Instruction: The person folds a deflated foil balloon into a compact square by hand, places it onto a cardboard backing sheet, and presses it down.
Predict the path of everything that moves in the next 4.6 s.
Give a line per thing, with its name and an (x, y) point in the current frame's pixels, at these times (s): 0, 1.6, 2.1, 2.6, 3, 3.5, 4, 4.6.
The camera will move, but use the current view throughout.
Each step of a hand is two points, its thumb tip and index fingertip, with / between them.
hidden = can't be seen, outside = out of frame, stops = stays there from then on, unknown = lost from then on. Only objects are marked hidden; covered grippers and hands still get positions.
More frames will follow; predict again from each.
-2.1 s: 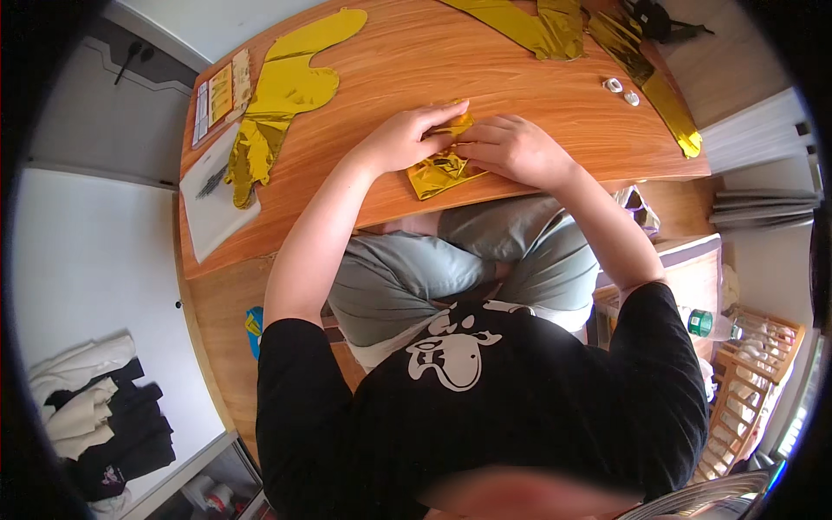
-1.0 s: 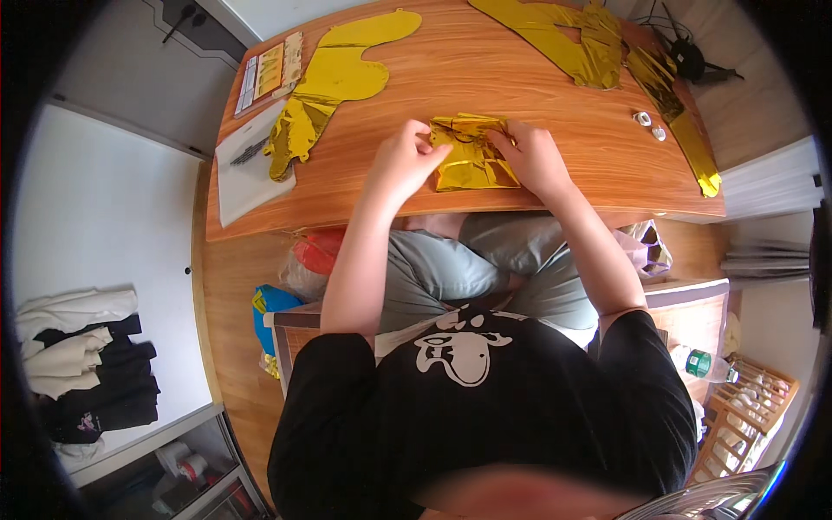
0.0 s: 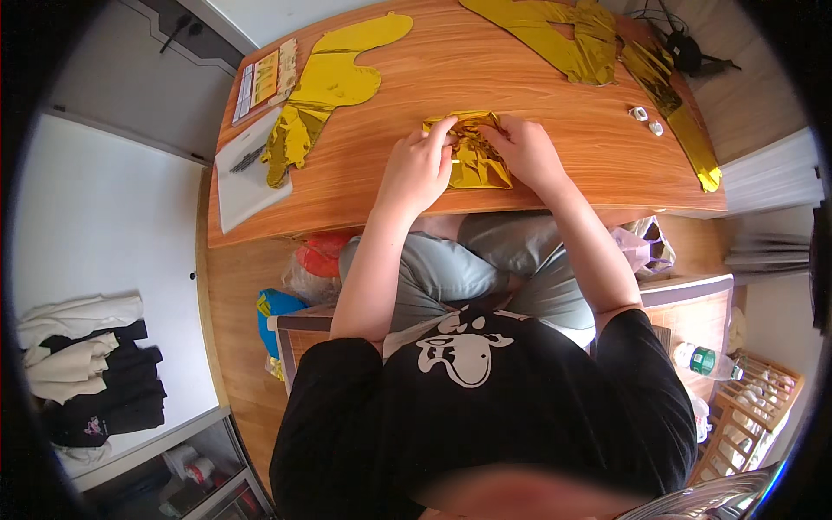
folded gold foil balloon: (472, 151) (462, 154) (463, 153) (456, 154) (452, 159) stops
left hand: (446, 148)/(451, 122) (429, 165)/(418, 136) (433, 164)/(441, 139) (431, 167)/(425, 144) (421, 180)/(411, 167) (430, 210)/(419, 188) (429, 215)/(419, 185) (427, 209)/(409, 176)

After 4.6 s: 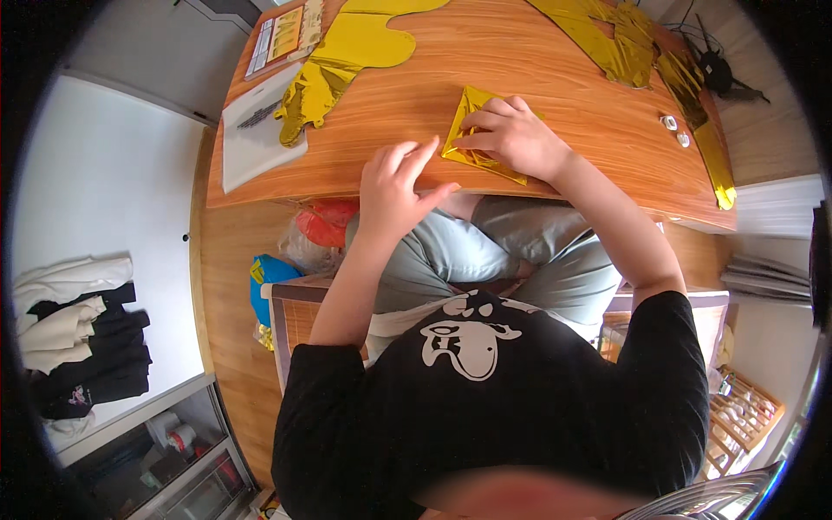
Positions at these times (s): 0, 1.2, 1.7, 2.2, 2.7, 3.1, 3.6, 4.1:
folded gold foil balloon: (481, 135) (487, 135) (487, 139) (522, 164) (546, 167) (581, 184) (664, 232) (657, 243)
cardboard backing sheet: (285, 35) (285, 35) (285, 35) (278, 36) (294, 29) (469, 51) (553, 138) (553, 138)
left hand: (453, 184)/(439, 148) (458, 195)/(454, 174) (325, 309)/(318, 308) (329, 20)/(321, 7) (307, 24)/(307, 16) (391, 53)/(393, 41) (548, 134)/(529, 120) (654, 123)/(651, 116)
right hand: (490, 151)/(461, 143) (466, 210)/(467, 157) (473, 199)/(470, 163) (527, 218)/(507, 191) (551, 216)/(534, 191) (604, 235)/(589, 194) (666, 265)/(673, 232) (658, 275)/(664, 243)

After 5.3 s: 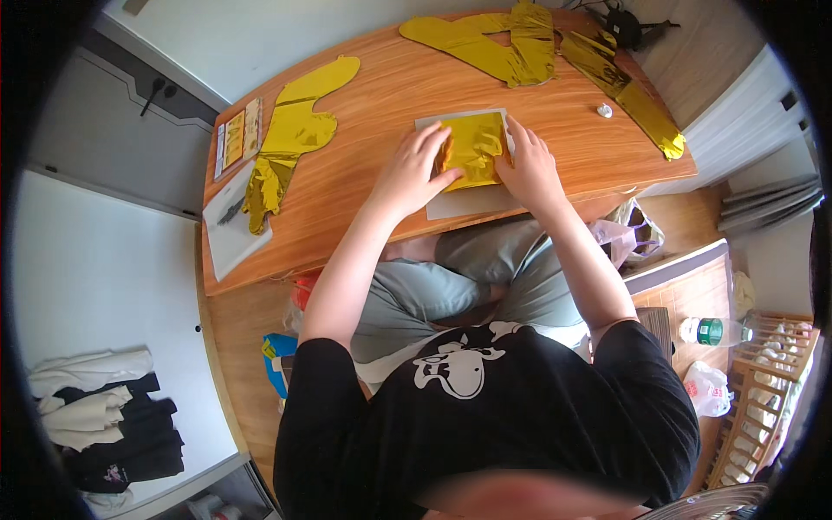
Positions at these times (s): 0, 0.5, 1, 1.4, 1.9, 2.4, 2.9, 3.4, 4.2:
folded gold foil balloon: (471, 151) (474, 155) (478, 157) (479, 159) (488, 161) (489, 155) stops
left hand: (457, 171)/(445, 132) (468, 177)/(464, 133) (465, 190)/(469, 139) (457, 195)/(466, 144) (486, 174)/(474, 117) (497, 192)/(492, 132) (489, 170)/(489, 131) (493, 178)/(490, 131) (490, 185)/(489, 130)
right hand: (504, 157)/(512, 117) (481, 162)/(477, 124) (502, 184)/(479, 126) (520, 193)/(482, 129) (522, 196)/(484, 130) (520, 191)/(507, 135) (514, 187)/(510, 168) (524, 188)/(511, 172) (504, 160)/(500, 139)

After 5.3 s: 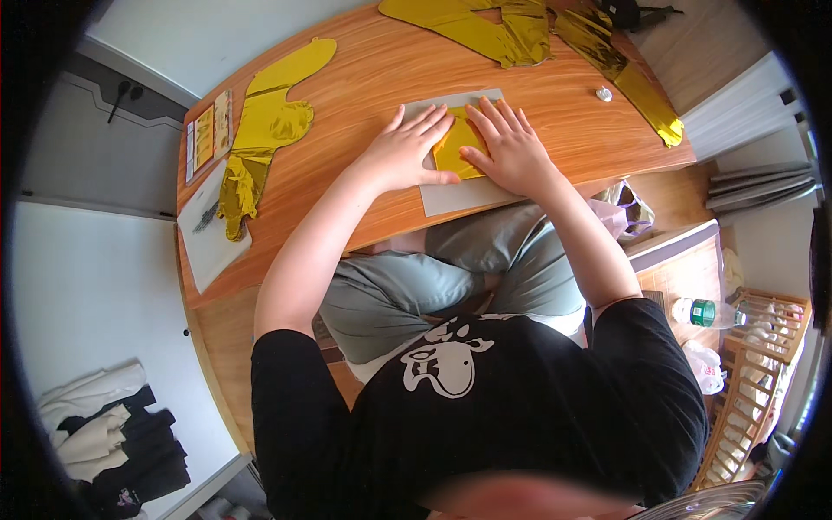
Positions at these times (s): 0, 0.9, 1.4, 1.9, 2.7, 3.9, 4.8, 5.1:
clear plastic packaging bag: (212, 227) (212, 227) (212, 227) (212, 227) (217, 223) (194, 221) (316, 199) (353, 191)
left hand: (456, 181)/(448, 113) (455, 186)/(433, 106) (445, 187)/(432, 124) (414, 187)/(427, 154) (196, 236)/(196, 248) (244, 244)/(194, 260) (363, 180)/(331, 149) (422, 199)/(398, 154)
right hand: (463, 151)/(472, 105) (447, 151)/(457, 104) stops

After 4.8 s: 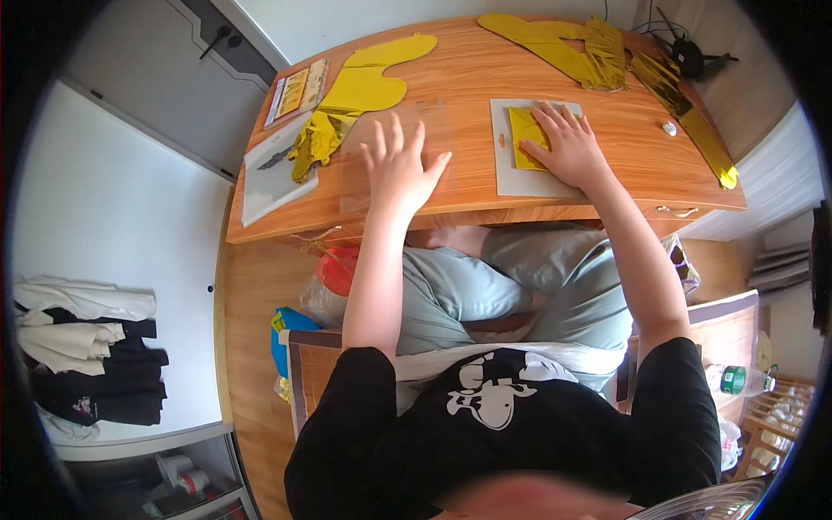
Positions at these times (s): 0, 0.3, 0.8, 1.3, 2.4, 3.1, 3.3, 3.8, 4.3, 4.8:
folded gold foil balloon: hidden hidden (528, 124) (523, 144) (472, 151) (452, 164) (447, 166) (433, 169) stops
cardboard backing sheet: (538, 148) (538, 148) (536, 133) (529, 153) (476, 159) (446, 174) (440, 175) (420, 179) stops
clear plastic packaging bag: (395, 159) (433, 162) (436, 159) (435, 158) (423, 165) (431, 175) (431, 176) (424, 181) stops
left hand: (442, 157)/(419, 122) (495, 188)/(480, 144) (481, 164)/(464, 133) (483, 157)/(464, 128) (466, 176)/(435, 124) (459, 183)/(440, 135) (455, 185)/(435, 136) (452, 188)/(436, 137) (448, 187)/(437, 140) (436, 185)/(443, 146)

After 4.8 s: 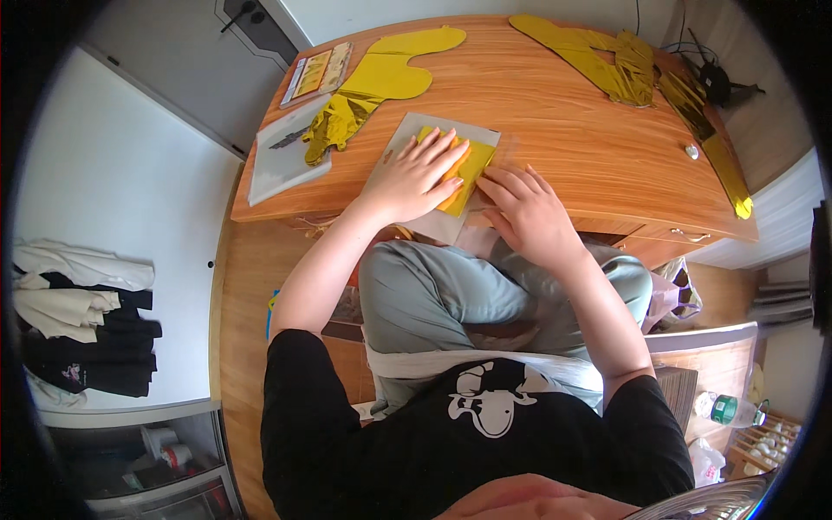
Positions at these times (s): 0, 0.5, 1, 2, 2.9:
folded gold foil balloon: (452, 169) (457, 174) (453, 171) (473, 168) (522, 151)
cardboard backing sheet: (435, 175) (448, 178) (448, 175) (470, 173) (519, 152)
clear plastic packaging bag: (439, 178) (451, 180) (451, 178) (473, 176) (521, 156)
left hand: (453, 181)/(464, 142) (443, 148)/(452, 110) (432, 147)/(437, 113) (457, 152)/(474, 125) (528, 146)/(543, 118)
right hand: (492, 212)/(485, 182) (480, 230)/(470, 192) (467, 240)/(463, 190) (477, 223)/(473, 188) (528, 210)/(532, 187)

